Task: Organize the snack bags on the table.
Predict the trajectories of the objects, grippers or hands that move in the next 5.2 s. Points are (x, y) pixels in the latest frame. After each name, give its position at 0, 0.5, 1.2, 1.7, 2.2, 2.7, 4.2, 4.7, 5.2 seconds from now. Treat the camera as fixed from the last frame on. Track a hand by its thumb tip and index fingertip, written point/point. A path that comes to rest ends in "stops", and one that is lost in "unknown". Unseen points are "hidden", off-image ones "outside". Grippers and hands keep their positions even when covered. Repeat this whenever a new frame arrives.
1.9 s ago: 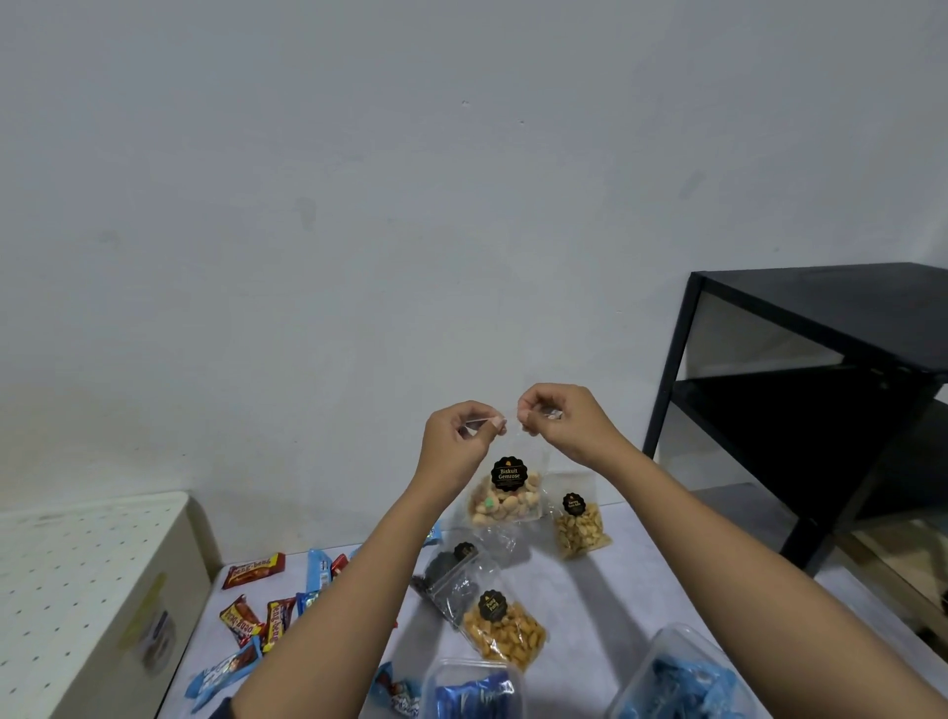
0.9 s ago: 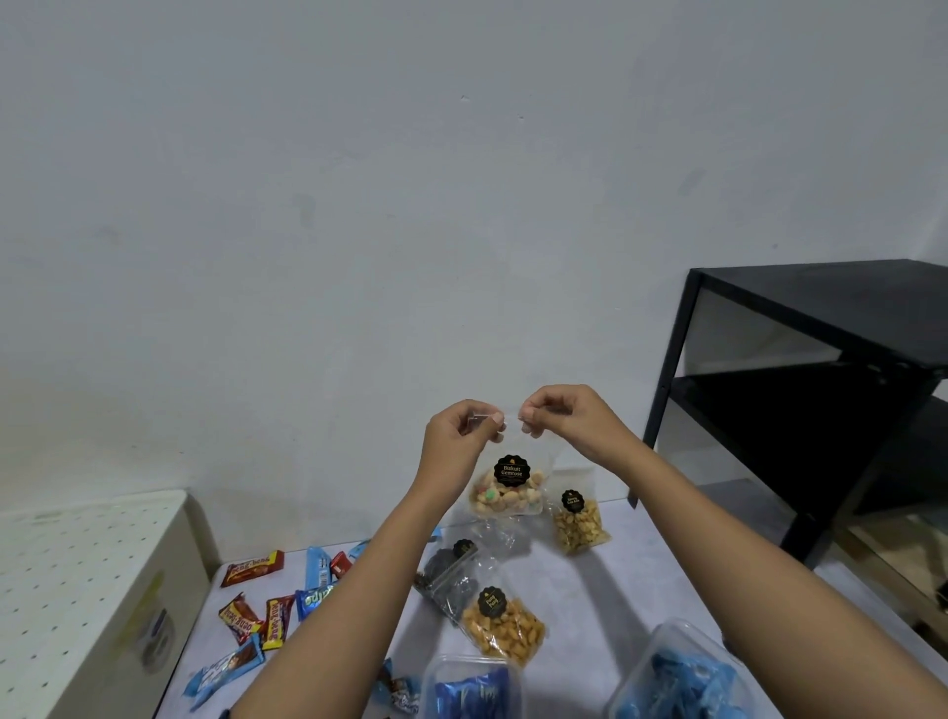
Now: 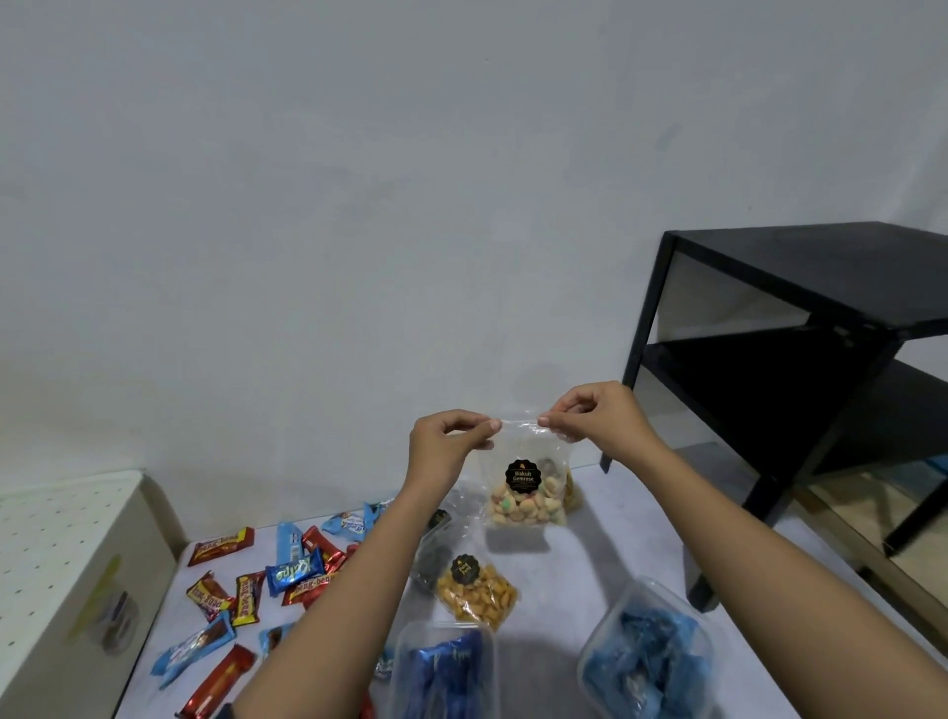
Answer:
clear bag of pastel snacks: (524, 479) (543, 489) (564, 554) (565, 544) (563, 542) (567, 546) (574, 551) (578, 562) (569, 565)
left hand: (500, 420)/(495, 421) (519, 441)/(525, 447) (561, 510)/(566, 516) (571, 501)/(564, 510) (556, 504)/(559, 509) (556, 509)/(559, 511) (566, 509)/(555, 525) (559, 539)/(569, 543) (562, 538)/(569, 539)
right hand: (540, 420)/(550, 420) (580, 456)/(574, 447) (589, 514)/(581, 525) (571, 511)/(575, 517) (582, 521)/(579, 520) (595, 518)/(594, 526) (580, 523)/(579, 529) (573, 542)/(581, 546) (579, 532)/(585, 537)

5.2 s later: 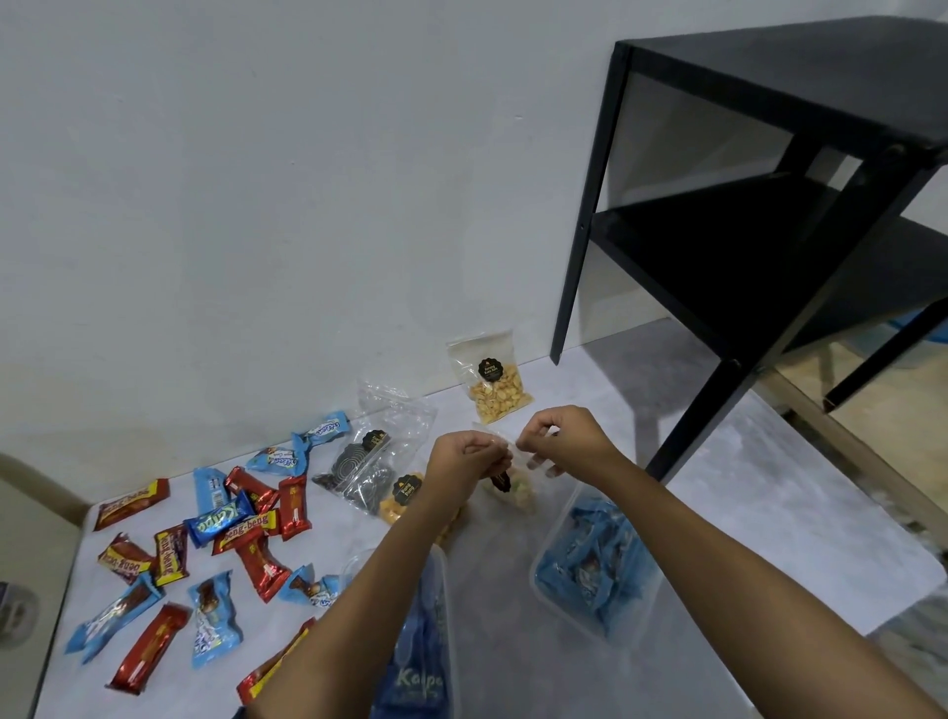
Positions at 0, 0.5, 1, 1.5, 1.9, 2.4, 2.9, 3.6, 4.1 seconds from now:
clear bag of pastel snacks: (508, 480) (503, 447) (504, 400) (496, 405) (503, 403) stops
clear bag of orange snacks: (404, 498) (404, 498) (404, 498) (404, 498) (400, 494) (415, 482) (448, 473) (444, 486) (435, 495)
left hand: (502, 450)/(508, 451) (502, 408)/(469, 393) (510, 405)/(451, 367) (415, 407)/(379, 388) (338, 492)/(330, 488) (363, 460)/(362, 448) (402, 433)/(418, 440) (406, 443)/(418, 450) (394, 452)/(400, 458)
right hand: (519, 443)/(525, 448) (533, 413)/(514, 400) (517, 348)/(503, 346) (469, 363)/(449, 354) (396, 444)/(387, 435) (422, 430)/(424, 425) (463, 431)/(464, 429) (442, 435)/(436, 445) (461, 443)/(459, 449)

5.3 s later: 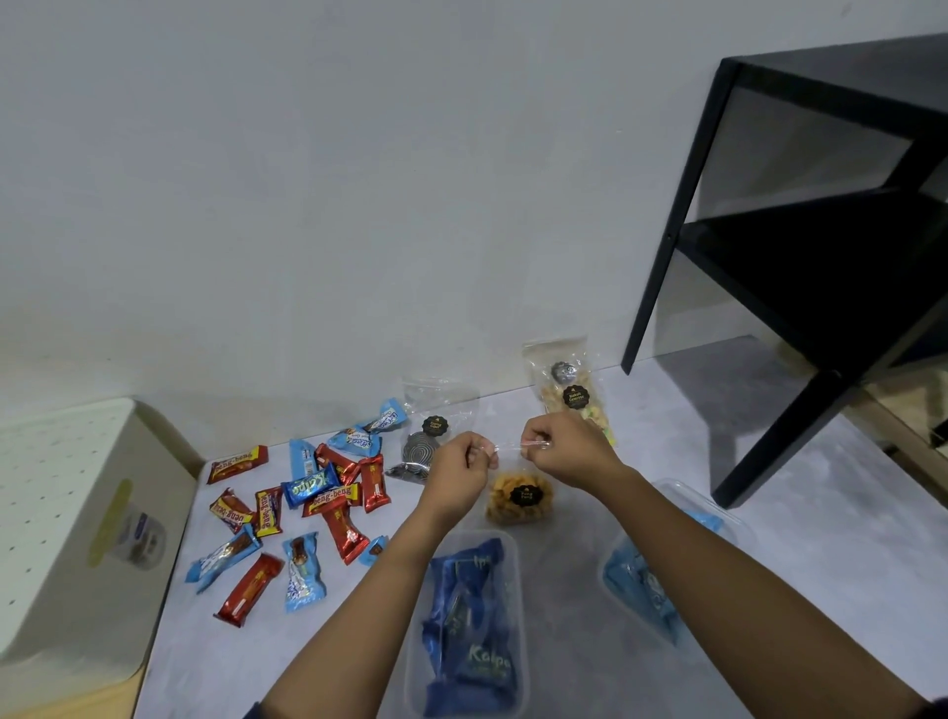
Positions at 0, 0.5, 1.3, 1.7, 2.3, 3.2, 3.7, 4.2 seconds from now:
left hand: (481, 447)/(496, 451) (482, 451)/(496, 454) (493, 455)/(497, 456) (494, 457)/(503, 459) (490, 445)/(499, 445) (518, 440)/(521, 455) (516, 450)/(521, 454) (508, 444)/(520, 447)
right hand: (530, 448)/(525, 456) (526, 452)/(522, 462) (511, 452)/(510, 458) (513, 459)/(517, 459) (553, 445)/(548, 451) (530, 456)/(533, 454) (530, 448)/(536, 455) (531, 435)/(536, 446)

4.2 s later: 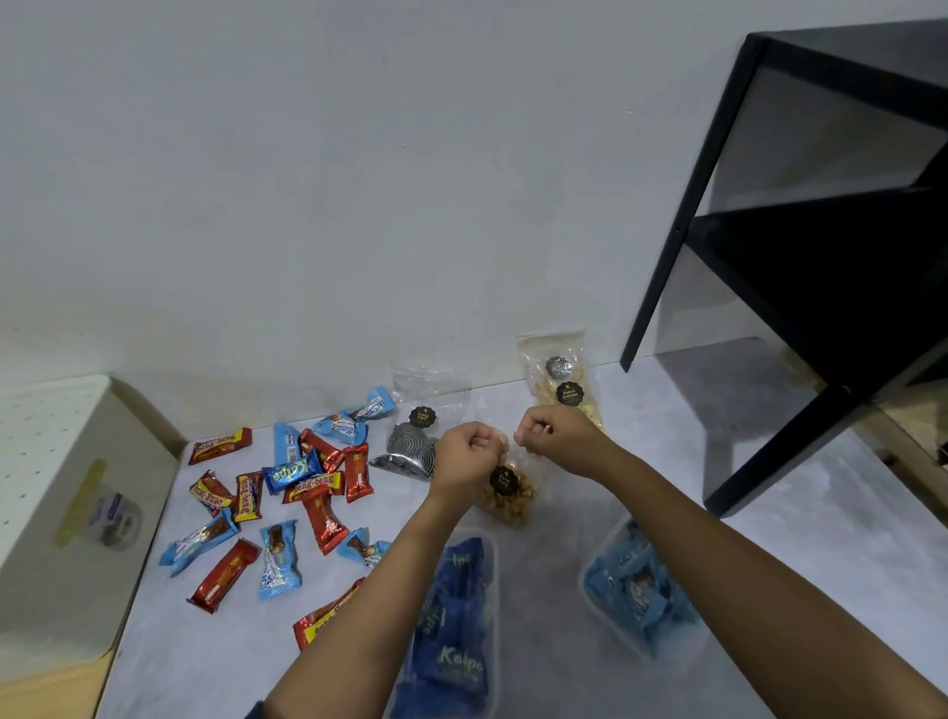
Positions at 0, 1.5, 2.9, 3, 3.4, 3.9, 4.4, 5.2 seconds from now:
clear bag of orange snacks: (508, 485) (501, 373) (485, 366) stops
clear bag of dark cookies: (416, 428) (416, 428) (405, 425) (412, 420) (450, 448) (461, 447) (461, 457) (454, 463)
left hand: (494, 443)/(505, 447) (451, 383)/(433, 355) (362, 390)/(371, 394) (370, 391)/(376, 384) (406, 402)/(409, 402) (421, 404)/(424, 407) stops
right hand: (518, 434)/(522, 446) (515, 343)/(509, 343) (434, 391)/(432, 392) (446, 386)/(442, 386) (475, 398)/(479, 410) (478, 400)/(477, 403) (461, 405)/(475, 412) (446, 404)/(444, 410)

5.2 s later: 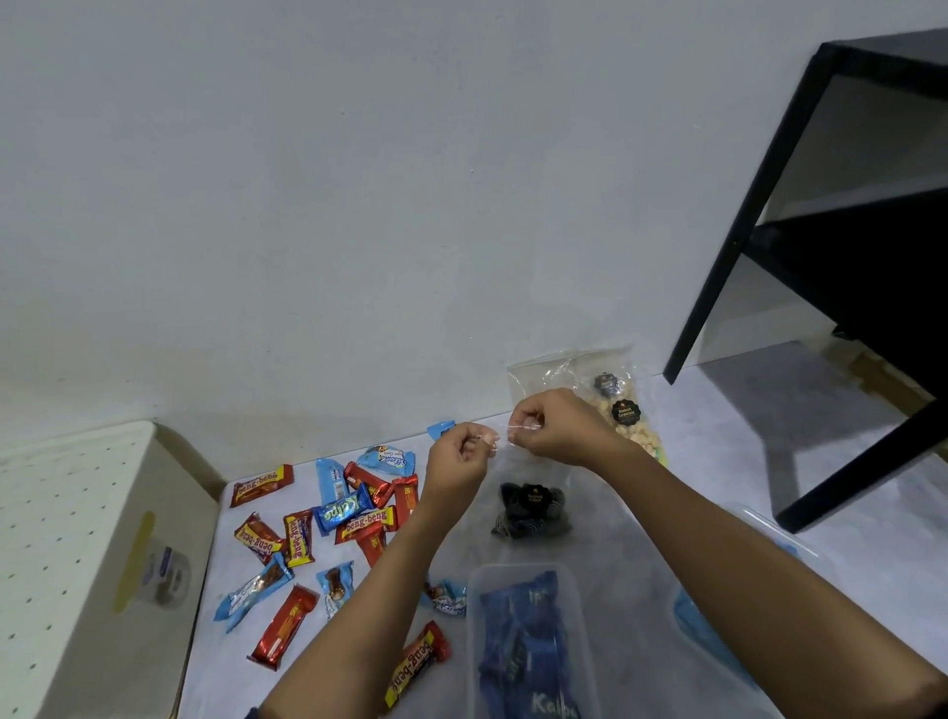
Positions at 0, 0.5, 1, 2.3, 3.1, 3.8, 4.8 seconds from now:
left hand: (486, 437)/(493, 436) (480, 443)/(489, 447) (480, 440)/(487, 444) (485, 437)/(490, 439) (484, 439)/(493, 443) (482, 437)/(488, 439) (514, 439)/(521, 465)
right hand: (514, 433)/(513, 439) (508, 435)/(509, 442) (496, 436)/(506, 441) (519, 430)/(516, 439) (509, 433)/(505, 441) (554, 437)/(547, 430) (540, 450)/(537, 449)

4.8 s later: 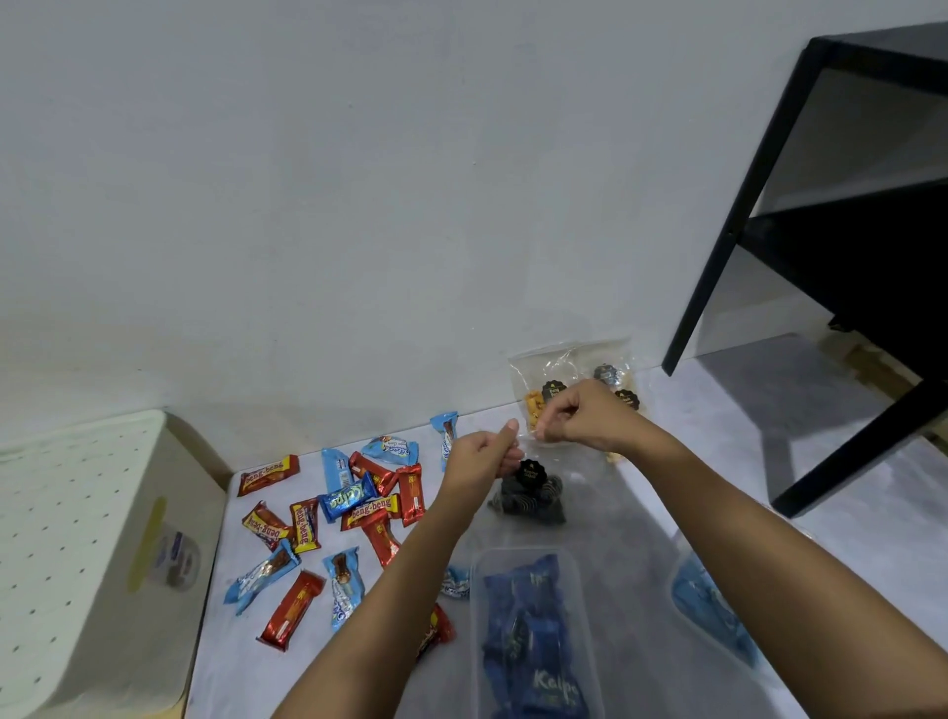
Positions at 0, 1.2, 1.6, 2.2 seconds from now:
clear bag of dark cookies: (529, 482) (534, 488) (535, 485) (555, 462)
left hand: (515, 424)/(521, 449) (516, 444)/(524, 452) (519, 432)/(526, 439) (543, 432)/(510, 402)
right hand: (540, 435)/(537, 434) (539, 443)/(542, 451) (541, 431)/(548, 439) (575, 421)/(560, 402)

